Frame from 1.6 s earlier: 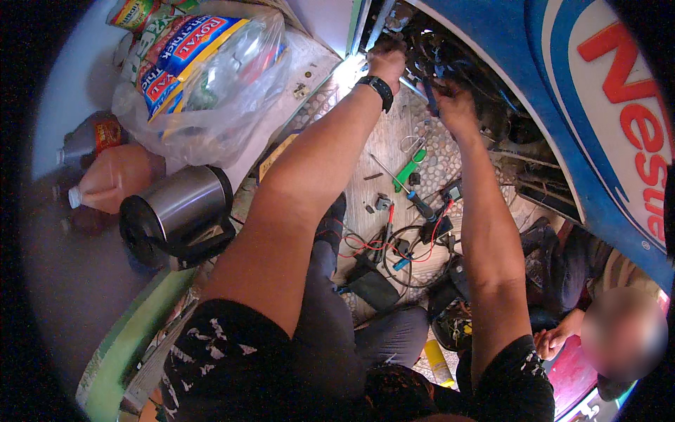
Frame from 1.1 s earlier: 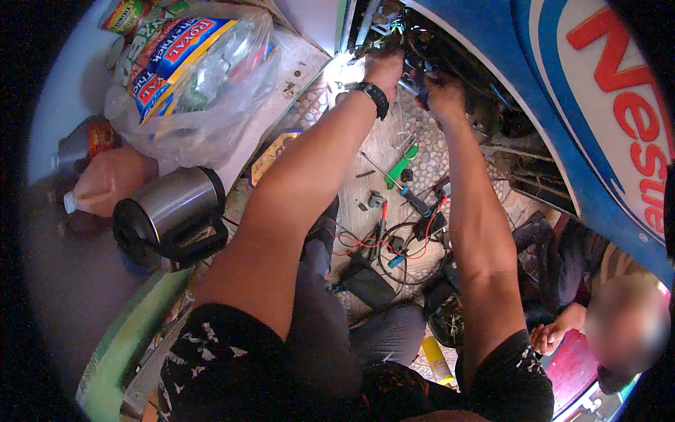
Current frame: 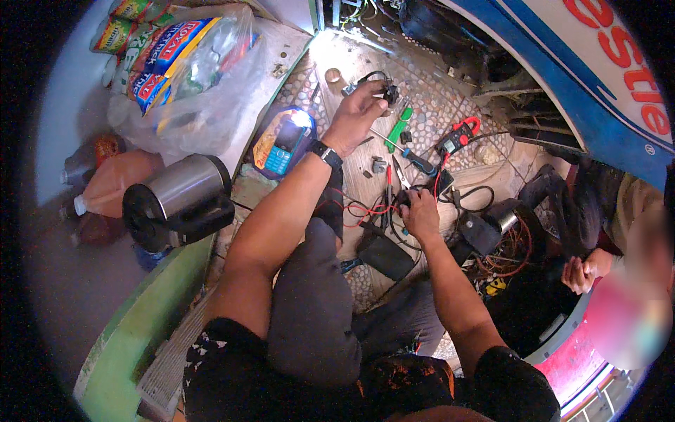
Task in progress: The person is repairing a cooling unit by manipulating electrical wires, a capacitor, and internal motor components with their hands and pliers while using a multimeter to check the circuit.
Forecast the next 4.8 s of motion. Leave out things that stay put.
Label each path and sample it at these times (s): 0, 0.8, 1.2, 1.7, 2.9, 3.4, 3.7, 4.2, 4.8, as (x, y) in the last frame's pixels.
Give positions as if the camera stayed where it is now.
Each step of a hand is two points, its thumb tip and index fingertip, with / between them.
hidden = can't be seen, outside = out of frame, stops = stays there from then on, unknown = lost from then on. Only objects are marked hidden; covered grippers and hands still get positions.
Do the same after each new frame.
black relay with short wire: (388, 93) (417, 136) (425, 142) (431, 138) (521, 196) (494, 211) hidden hidden hidden
left hand: (385, 103)/(387, 83) (397, 133)/(402, 112) (402, 127)/(408, 115) (411, 140)/(413, 124) (456, 224)/(464, 201) (428, 167)/(430, 164) (380, 131)/(381, 127) (395, 137)/(399, 128) (408, 141)/(414, 132)
right hand: (405, 204)/(411, 189) (412, 151)/(425, 130) (422, 157)/(433, 133) (427, 153)/(436, 127) (531, 198)/(526, 181) (489, 209)/(494, 203) (454, 230)/(463, 215) (434, 232)/(442, 225) (417, 203)/(426, 196)

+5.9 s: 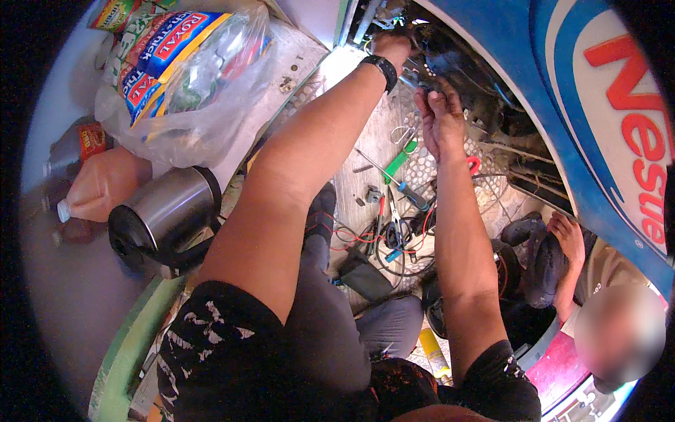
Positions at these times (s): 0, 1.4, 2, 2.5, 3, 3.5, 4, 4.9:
left hand: (402, 57)/(404, 46) (409, 31)/(408, 31) (402, 35)/(404, 33) (395, 33)/(397, 31) (393, 31)/(396, 32) (392, 27)/(396, 31) (394, 33)/(397, 34) (410, 36)/(412, 32)
right hand: (432, 92)/(438, 81) (406, 49)/(420, 43) (404, 53)/(415, 48) (405, 55)/(414, 49) (407, 53)/(409, 49) (401, 52)/(403, 48) (399, 53)/(405, 46) (407, 45)/(415, 39)

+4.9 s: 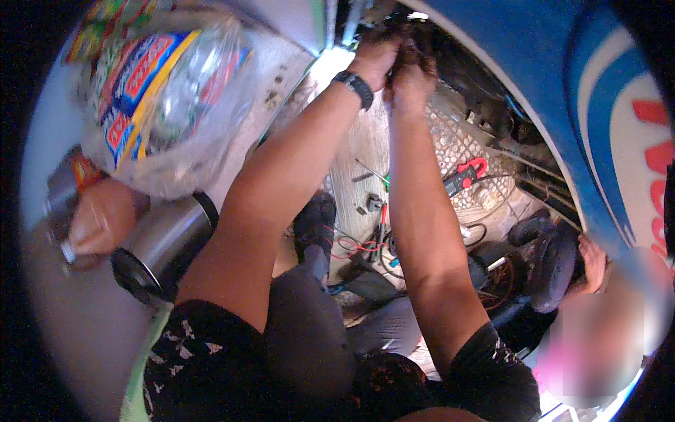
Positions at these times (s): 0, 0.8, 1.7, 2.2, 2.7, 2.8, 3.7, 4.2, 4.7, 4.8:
left hand: (410, 33)/(413, 27) (409, 31)/outside (406, 21)/(417, 1) (414, 25)/(422, 0) (428, 37)/(431, 2) (424, 32)/outside (412, 20)/(422, 4) (415, 28)/(424, 12) (421, 59)/(427, 40) (412, 64)/(420, 45)
right hand: (407, 43)/(416, 36) (386, 195)/(389, 178) (389, 198)/(392, 181) (389, 195)/(392, 178) (394, 194)/(397, 178) (394, 194)/(396, 178) (394, 194)/(398, 177) (392, 199)/(395, 183) (391, 244)/(394, 230) (388, 245)/(391, 231)

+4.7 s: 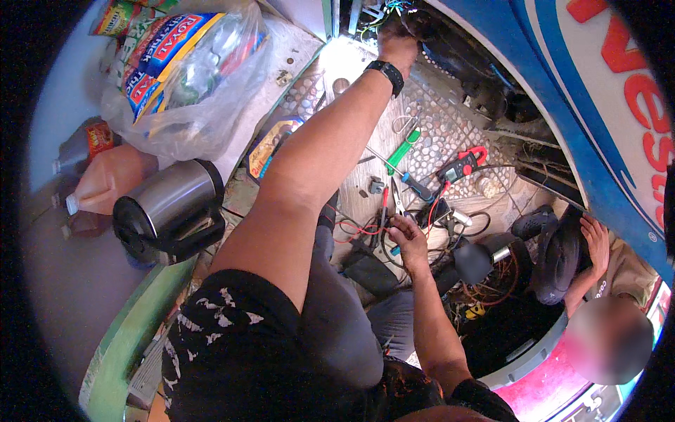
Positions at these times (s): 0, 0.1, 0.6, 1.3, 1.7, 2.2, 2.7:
left hand: (422, 50)/(427, 33) (415, 56)/(422, 39) (405, 47)/(409, 40) (391, 143)/(396, 136) (376, 171)/(379, 163) (385, 186)/(389, 176) (389, 202)/(393, 190)
right hand: (392, 229)/(395, 217) (389, 231)/(393, 218) (402, 246)/(406, 234) (419, 274)/(424, 264) (401, 248)/(404, 237) (456, 227)/(467, 221) (467, 221)/(478, 216)

